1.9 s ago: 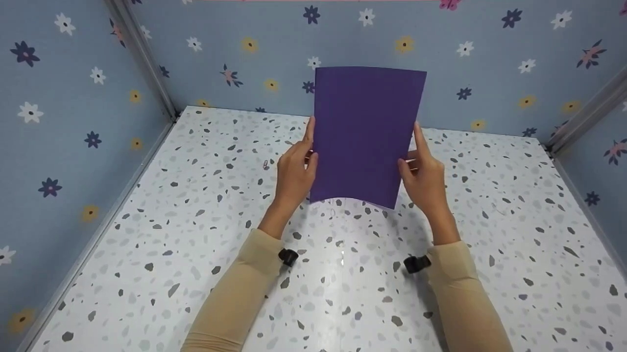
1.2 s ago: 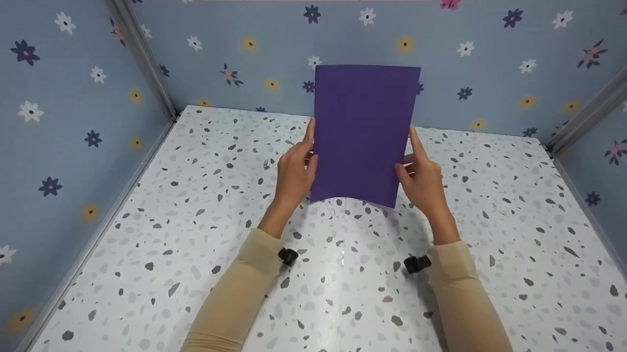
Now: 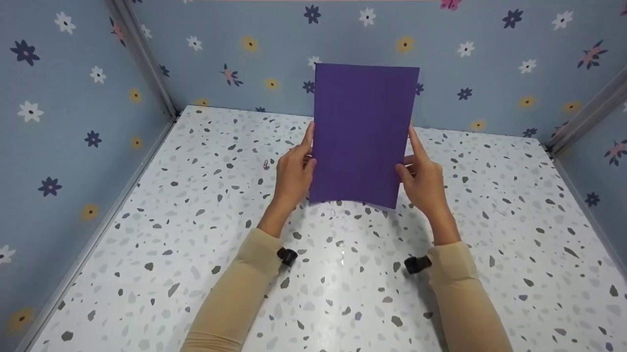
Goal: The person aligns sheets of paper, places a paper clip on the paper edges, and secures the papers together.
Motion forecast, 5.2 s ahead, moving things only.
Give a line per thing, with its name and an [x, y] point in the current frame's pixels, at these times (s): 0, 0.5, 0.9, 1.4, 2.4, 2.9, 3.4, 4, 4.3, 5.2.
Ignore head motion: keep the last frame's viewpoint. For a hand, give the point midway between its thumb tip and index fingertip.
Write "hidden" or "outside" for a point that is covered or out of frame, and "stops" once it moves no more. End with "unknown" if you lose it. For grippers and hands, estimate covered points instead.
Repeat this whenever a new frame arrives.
left hand: [306, 137] [303, 135] [303, 132] [301, 130] [296, 128] [300, 129] [303, 130] stops
right hand: [397, 141] [400, 141] [399, 141] [399, 141] [393, 143] [398, 137] [406, 131] stops

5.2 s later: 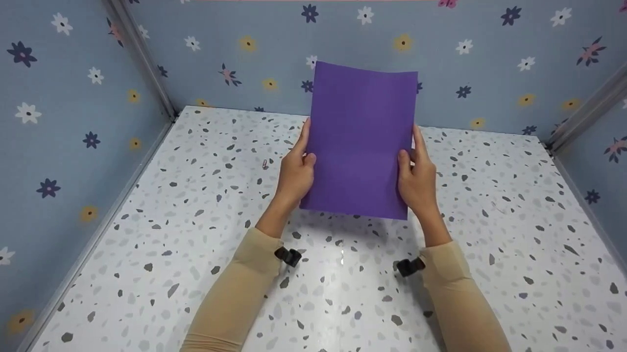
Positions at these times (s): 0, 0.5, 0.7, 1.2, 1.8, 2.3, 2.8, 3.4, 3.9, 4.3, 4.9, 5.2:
left hand: [303, 132] [303, 133] [303, 133] [303, 135] [303, 136] [304, 137] [305, 135] [296, 129] [280, 129] [272, 136] [261, 152] [260, 155]

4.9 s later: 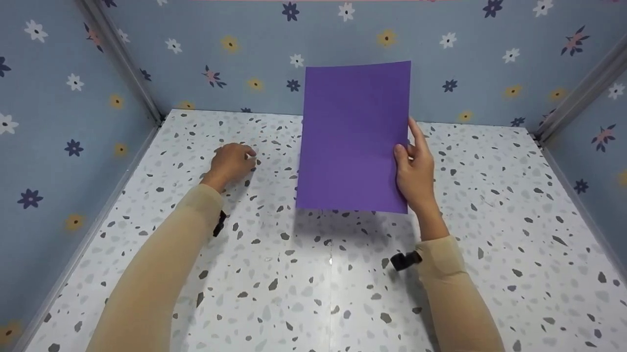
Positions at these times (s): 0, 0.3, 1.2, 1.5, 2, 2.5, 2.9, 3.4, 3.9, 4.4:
stack of purple paper sheets: [355, 138] [355, 138] [355, 139] [355, 138] [354, 139] [349, 143] [348, 144] [338, 149] stops
small paper clip: hidden hidden hidden [253, 161] [254, 159] [259, 129] [263, 113] [267, 96] [265, 89] [271, 80]
left hand: [247, 154] [247, 156] [245, 159] [246, 157] [248, 157] [252, 127] [257, 106] [259, 90] [255, 77] [261, 70]
right hand: [396, 127] [396, 127] [396, 127] [396, 127] [395, 127] [390, 129] [388, 129] [379, 131] stops

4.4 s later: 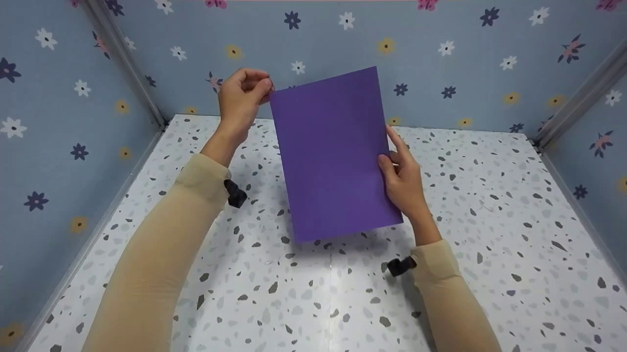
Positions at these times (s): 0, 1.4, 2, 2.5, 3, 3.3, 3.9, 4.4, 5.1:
left hand: [263, 76] [273, 79] [272, 82] stops

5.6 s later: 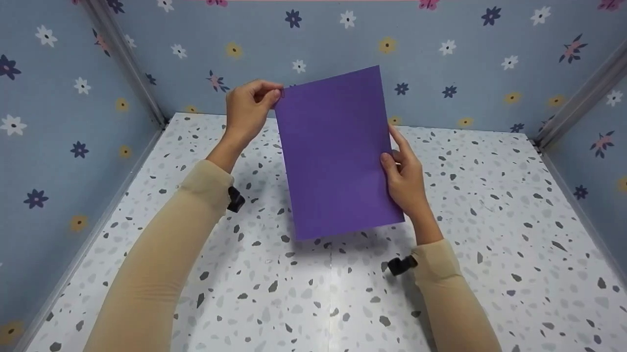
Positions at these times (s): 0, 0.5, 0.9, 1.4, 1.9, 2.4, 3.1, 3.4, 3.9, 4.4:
small paper clip: [282, 92] [283, 93] [282, 94] [284, 92] [289, 86] [293, 82] [301, 78] [301, 80] stops
left hand: [273, 86] [273, 86] [272, 87] [274, 86] [274, 87] [278, 93] [288, 110] [288, 117] [291, 125] [291, 131]

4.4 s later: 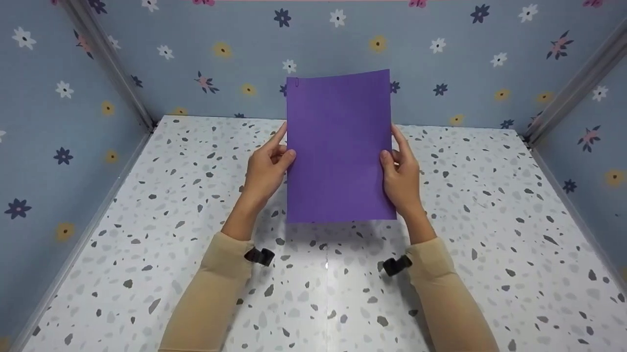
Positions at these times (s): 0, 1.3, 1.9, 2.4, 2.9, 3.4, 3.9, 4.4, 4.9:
stack of purple paper sheets: [340, 148] [335, 154] [335, 157] [334, 162] [333, 167] [334, 172] [334, 177] [332, 184] [331, 192]
small paper clip: [296, 82] [296, 86] [298, 88] [299, 94] [298, 101] [300, 109] [299, 118] [301, 129] [301, 139]
left hand: [283, 132] [282, 136] [282, 138] [283, 140] [283, 144] [283, 149] [284, 154] [285, 161] [286, 168]
right hand: [380, 133] [374, 138] [373, 143] [371, 150] [370, 152] [369, 155] [367, 159] [364, 164] [362, 170]

